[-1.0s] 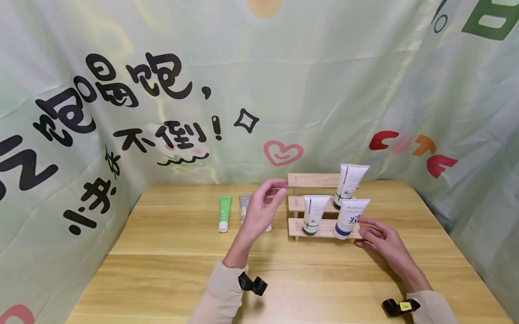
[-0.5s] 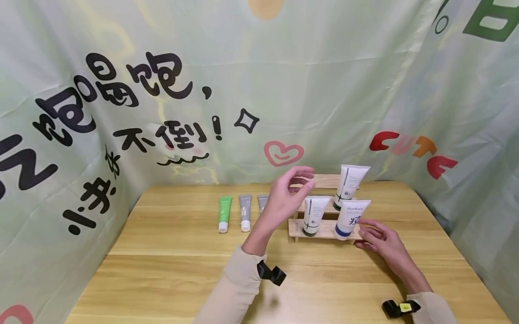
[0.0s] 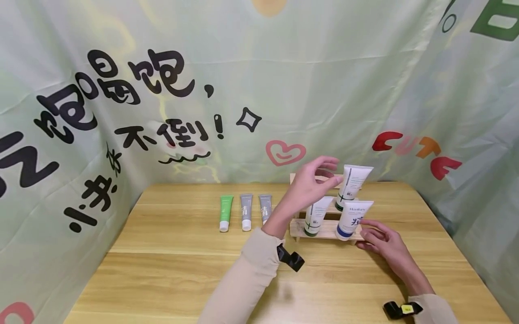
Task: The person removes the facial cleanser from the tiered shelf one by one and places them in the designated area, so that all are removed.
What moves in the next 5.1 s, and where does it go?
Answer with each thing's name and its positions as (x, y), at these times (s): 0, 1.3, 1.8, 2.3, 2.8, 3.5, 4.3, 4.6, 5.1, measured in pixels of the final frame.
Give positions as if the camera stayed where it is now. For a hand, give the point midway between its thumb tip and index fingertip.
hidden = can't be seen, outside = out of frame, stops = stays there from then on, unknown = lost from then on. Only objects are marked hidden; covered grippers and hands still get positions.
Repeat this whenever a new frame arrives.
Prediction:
white cleanser tube with green cap: (352, 186) (347, 185) (329, 173) (299, 169) (276, 181) (269, 202) (267, 224) (270, 237) (269, 254)
left hand: (347, 171) (353, 170) (329, 159) (300, 151) (277, 158) (269, 187) (264, 213) (266, 225) (269, 240)

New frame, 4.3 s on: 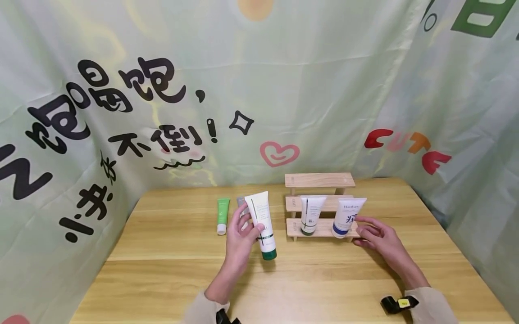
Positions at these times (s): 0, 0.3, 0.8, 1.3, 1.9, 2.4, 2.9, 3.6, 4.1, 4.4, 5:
white cleanser tube with green cap: (263, 225) (266, 237) (265, 254) (269, 266) (269, 268) (267, 269) (267, 269) (269, 275) stops
left hand: (260, 214) (262, 226) (266, 241) (270, 249) (269, 250) (267, 250) (262, 247) (280, 229) (302, 215) (309, 210) (313, 209)

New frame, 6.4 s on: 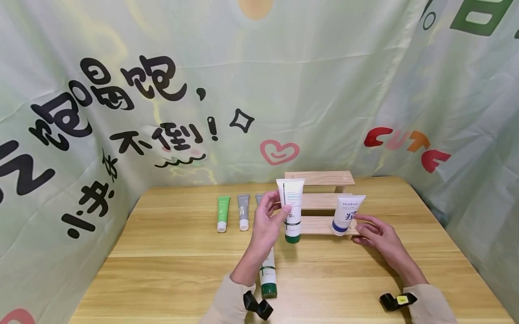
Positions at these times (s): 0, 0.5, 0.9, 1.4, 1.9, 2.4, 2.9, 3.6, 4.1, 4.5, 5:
white cleanser tube with green cap: (292, 211) (283, 214) (274, 217) (261, 222) (252, 229) (244, 238) (241, 246) (241, 258) (241, 263) stops
left hand: (292, 200) (281, 203) (272, 205) (258, 209) (248, 214) (238, 219) (236, 227) (237, 237) (238, 242) stops

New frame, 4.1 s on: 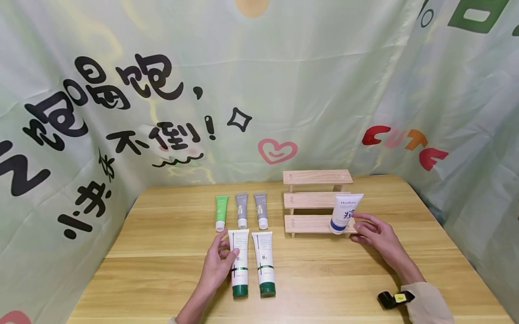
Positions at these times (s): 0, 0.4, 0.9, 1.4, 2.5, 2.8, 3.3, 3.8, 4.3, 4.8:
white cleanser tube with green cap: (239, 263) (241, 266) (241, 267) (240, 267) (239, 274) stops
left hand: (237, 242) (238, 243) (238, 243) (241, 246) (260, 225) (277, 222) (308, 215) (332, 209) (345, 207) (347, 208)

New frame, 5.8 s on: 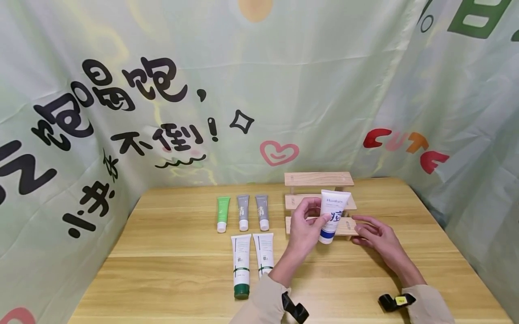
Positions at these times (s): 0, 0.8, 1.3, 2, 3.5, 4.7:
white and blue cleanser tube: (332, 216) (310, 219) (294, 225) (270, 230) (228, 244) (219, 262)
left hand: (332, 209) (310, 211) (290, 212) (265, 215) (221, 227) (215, 244)

